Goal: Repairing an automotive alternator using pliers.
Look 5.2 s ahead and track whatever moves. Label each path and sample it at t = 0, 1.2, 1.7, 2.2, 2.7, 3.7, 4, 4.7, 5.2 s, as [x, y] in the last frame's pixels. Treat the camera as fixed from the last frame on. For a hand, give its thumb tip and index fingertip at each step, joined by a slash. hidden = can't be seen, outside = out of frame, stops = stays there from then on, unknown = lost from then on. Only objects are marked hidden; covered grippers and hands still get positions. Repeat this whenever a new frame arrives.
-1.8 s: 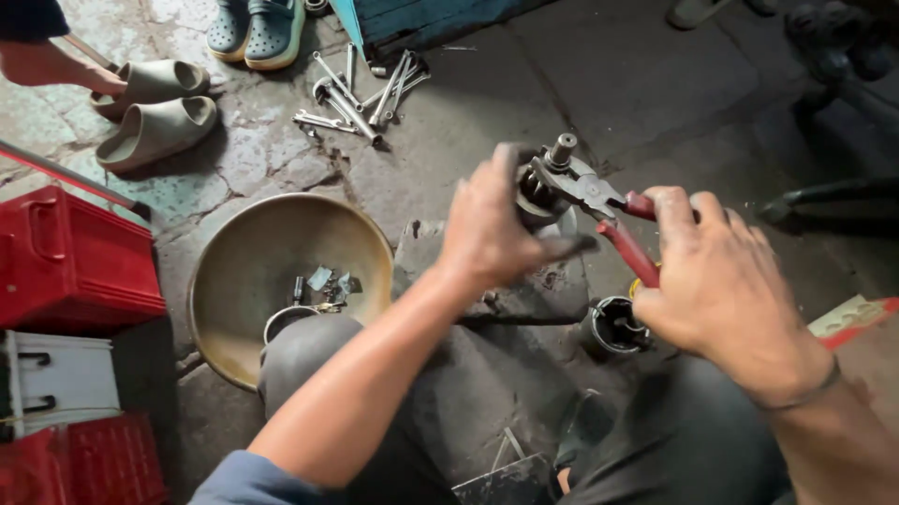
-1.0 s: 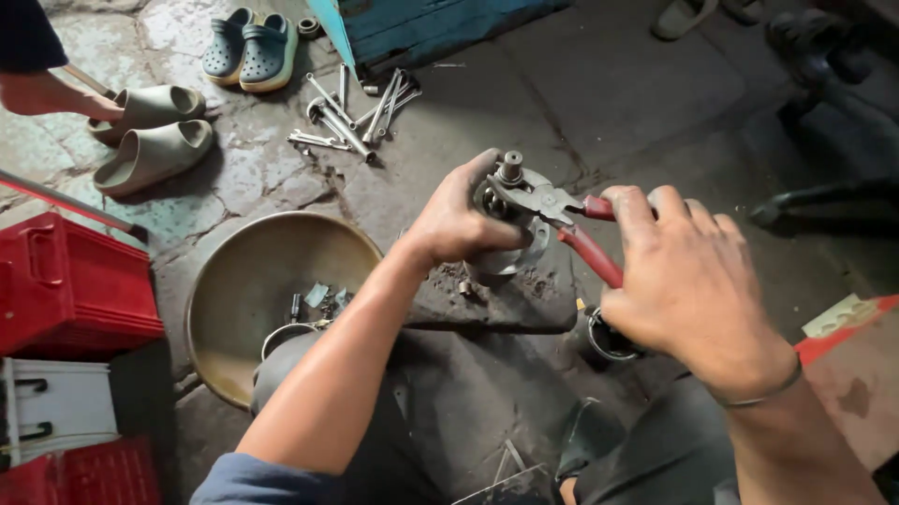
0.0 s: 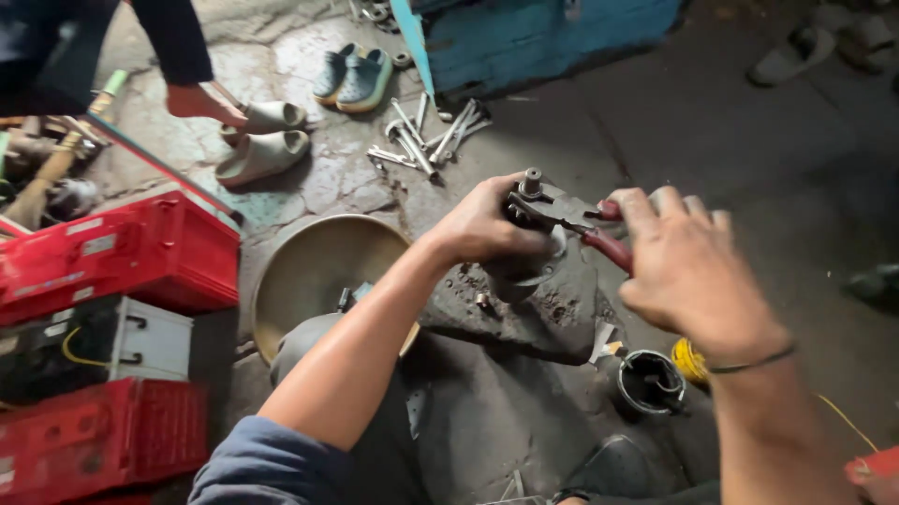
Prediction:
red-handled pliers: [579, 227] [576, 230] [565, 226] [572, 200] [570, 202] [557, 204] [545, 204] [574, 212] [557, 216]
metal motor assembly with geared shaft: [524, 252] [517, 240] [510, 245] [521, 223] [518, 226] [510, 220] [503, 229] [516, 231] [511, 233]
left hand: [549, 246]/[548, 200] [534, 238]/[550, 206] [520, 245]/[552, 197] [525, 194]/[533, 164] [555, 175]/[534, 176] [530, 208]/[520, 165] [527, 201]/[520, 175] [535, 227]/[530, 185] [535, 215]/[523, 172]
right hand: [627, 262]/[612, 205] [634, 316]/[649, 190] [649, 285]/[629, 192] [617, 278]/[640, 193] [606, 277]/[634, 193] [618, 281]/[624, 182] [607, 287]/[621, 182] [647, 294]/[651, 191] [606, 291]/[628, 205]

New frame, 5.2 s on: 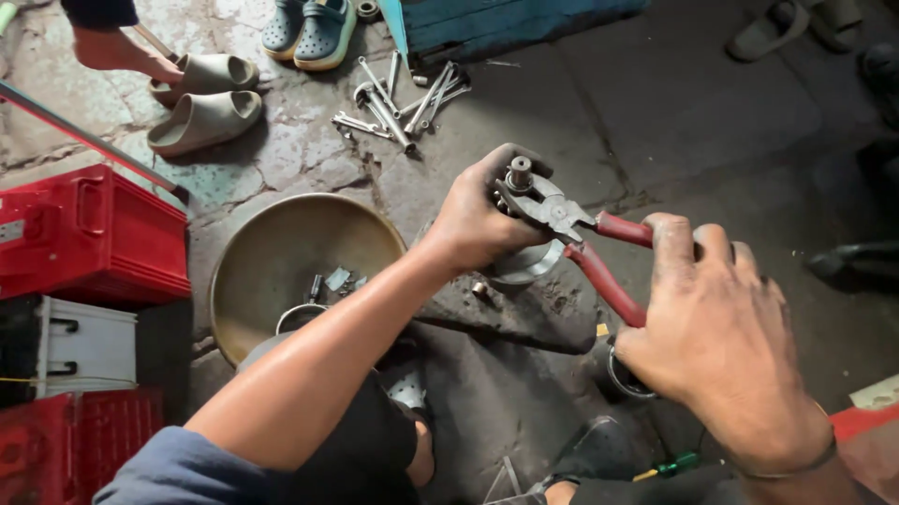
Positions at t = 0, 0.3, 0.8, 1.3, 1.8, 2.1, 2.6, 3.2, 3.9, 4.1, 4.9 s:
red-handled pliers: [580, 230] [581, 223] [570, 230] [575, 216] [557, 221] [562, 213] [590, 215] [529, 176] [541, 201] [544, 198] [578, 239]
metal motor assembly with geared shaft: [523, 244] [524, 244] [524, 241] [520, 208] [520, 208] [520, 208] [520, 208] [520, 208] [566, 176] [546, 186] [534, 220]
left hand: [556, 229]/[541, 177] [554, 210]/[540, 182] [548, 211]/[544, 171] [535, 217]/[506, 213] [590, 287]/[638, 272] [553, 272]/[597, 264] [528, 222]/[590, 246] [493, 226]/[542, 214] [477, 237]/[550, 260] [503, 254]/[566, 267] [515, 222]/[508, 188]
right hand: [636, 320]/[663, 222] [635, 315]/[669, 224] [576, 350]/[634, 220] [562, 339]/[633, 219] [542, 347]/[660, 200] [498, 352]/[584, 231] [453, 432]/[482, 300] [550, 172]/[595, 100] [553, 143]/[560, 140] [533, 170]/[572, 128] [553, 257]/[594, 159]

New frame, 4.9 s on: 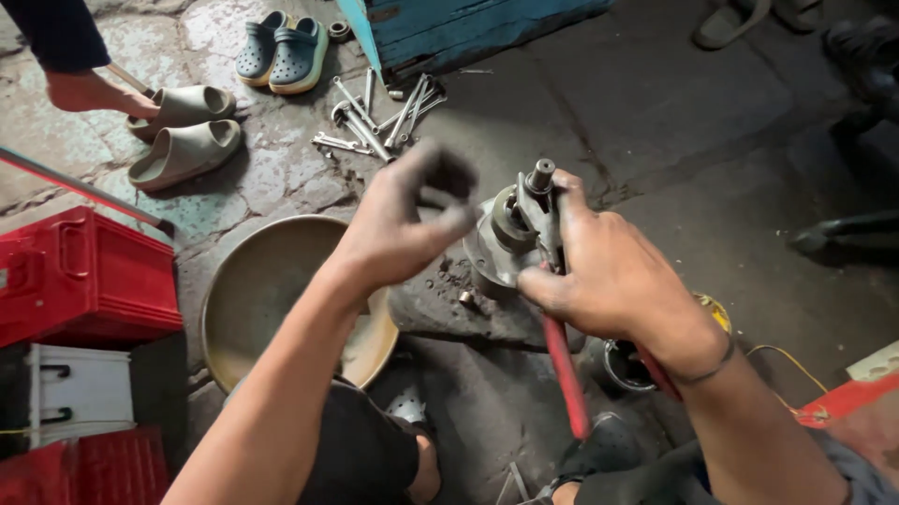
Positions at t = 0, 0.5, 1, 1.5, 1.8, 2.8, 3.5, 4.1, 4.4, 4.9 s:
red-handled pliers: [551, 252] [545, 251] [568, 233] [573, 226] [599, 231] [580, 206] [568, 201] [555, 205] [553, 200] [554, 197]
metal motor assembly with geared shaft: [510, 236] [508, 245] [507, 247] [506, 244] [486, 238] [511, 233] [516, 223] [507, 222] stops
left hand: [488, 242]/[479, 209] [532, 192]/[534, 166] [519, 203]/[515, 183] [515, 200]/[513, 175] [489, 189]/[486, 173] [521, 199]/[499, 172] [517, 194]/[494, 166] [505, 193]/[485, 158] [509, 191]/[488, 154] [513, 188]/[495, 152]
right hand: [528, 273]/[559, 174] [537, 323]/[601, 183] [633, 309]/[639, 267] [624, 312]/[648, 256] [662, 321]/[682, 243] [621, 291]/[629, 252] [594, 286]/[610, 254] [584, 295]/[602, 254] [581, 288]/[594, 246] [580, 292]/[596, 247]

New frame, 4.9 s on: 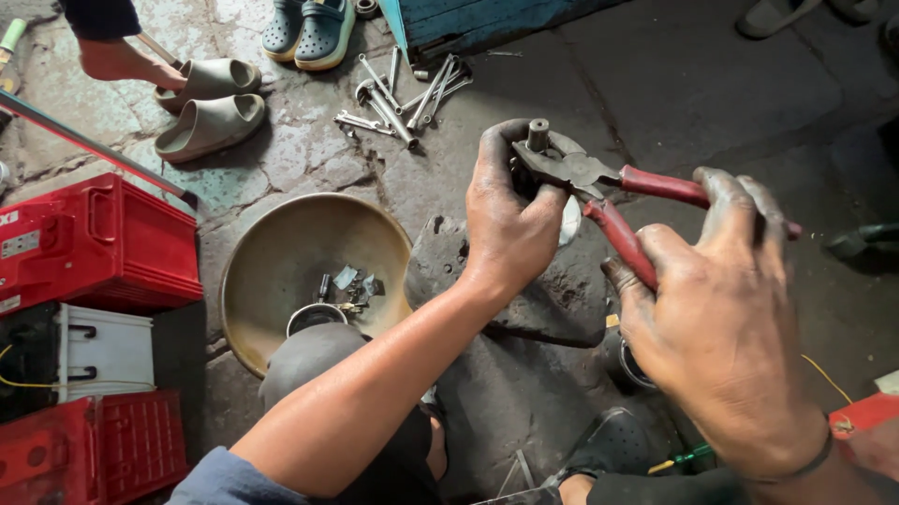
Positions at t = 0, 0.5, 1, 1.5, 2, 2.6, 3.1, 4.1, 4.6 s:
red-handled pliers: [601, 185] [606, 196] [609, 196] [609, 206] [608, 211] [622, 199] [629, 190] [636, 183] [627, 188]
metal motor assembly with geared shaft: [548, 205] [550, 215] [554, 217] [552, 233] [556, 235] [550, 244] [550, 252] [552, 252] [544, 242]
left hand: [555, 173]/[539, 133] [560, 178]/[536, 135] [567, 184]/[541, 142] [577, 192]/[553, 145] [574, 194]/[552, 166] [583, 215]/[567, 162] [584, 232]/[582, 180] [591, 229]/[579, 179] [584, 214]/[566, 183]
right hand: [622, 289]/[643, 242] [652, 297]/[699, 203] [681, 278]/[696, 199] [676, 288]/[699, 210] [637, 315]/[693, 188] [705, 280]/[696, 136] [698, 245]/[677, 121] [704, 219]/[695, 127] [713, 265]/[711, 131]

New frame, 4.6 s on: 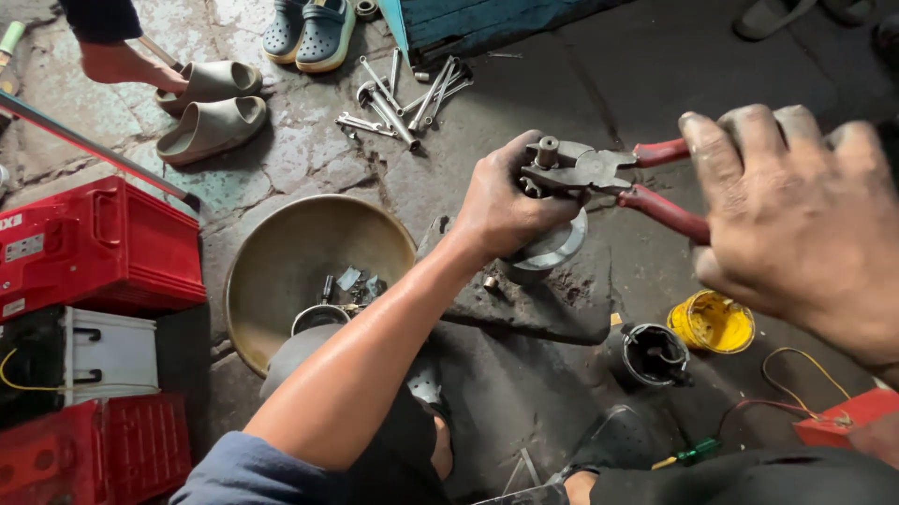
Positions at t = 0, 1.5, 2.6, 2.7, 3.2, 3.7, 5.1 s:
red-handled pliers: [622, 174] [614, 194] [621, 200] [623, 202] [612, 210] [625, 214] [578, 230]
left hand: [581, 201]/[563, 171] [579, 176]/[554, 158] [590, 182]/[557, 168] [590, 185]/[559, 168] [590, 191]/[557, 164] [599, 192]/[558, 152] [535, 194]/[525, 161]
right hand: [705, 245]/[701, 117] [671, 281]/[704, 171] [686, 280]/[712, 186] [688, 279]/[708, 188] [671, 296]/[673, 203] [652, 312]/[684, 212] [600, 310]/[625, 213]

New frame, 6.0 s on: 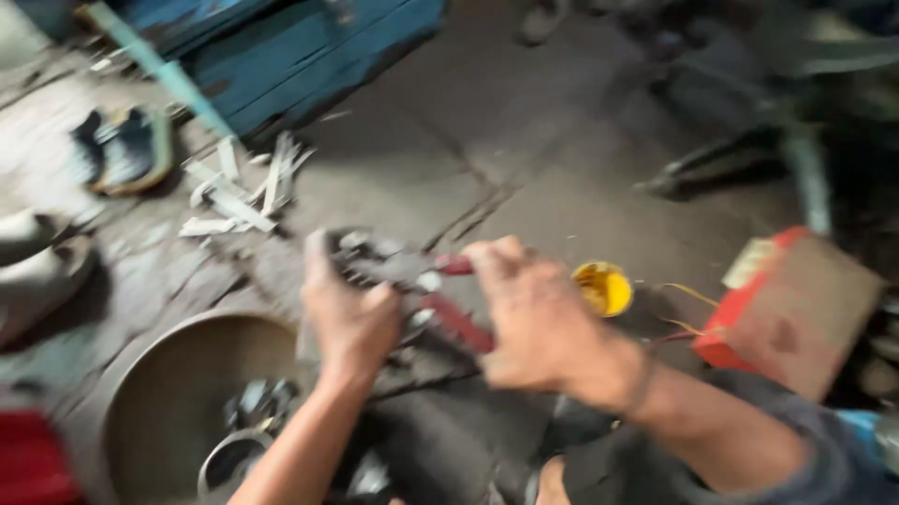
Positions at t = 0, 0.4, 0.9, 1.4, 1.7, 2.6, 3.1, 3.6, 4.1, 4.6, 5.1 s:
metal motor assembly with geared shaft: [386, 292] [392, 300] [389, 297] [387, 299] [388, 298] [388, 298] [390, 300] [382, 274] stops
left hand: [386, 262]/[363, 239] [396, 252]/[366, 238] [402, 247]/[368, 237] [397, 243]/[370, 240] [399, 248]/[373, 240] [395, 252]/[370, 243] [407, 257]/[375, 243] stops
right hand: [475, 339]/[464, 252] [485, 353]/[467, 255] [484, 336]/[478, 260] [474, 346]/[466, 257] [468, 336]/[464, 260] [484, 349]/[473, 232] [486, 364]/[463, 236] [476, 352]/[477, 236] [482, 341]/[467, 242] [481, 345]/[466, 246] [482, 336]/[478, 252]

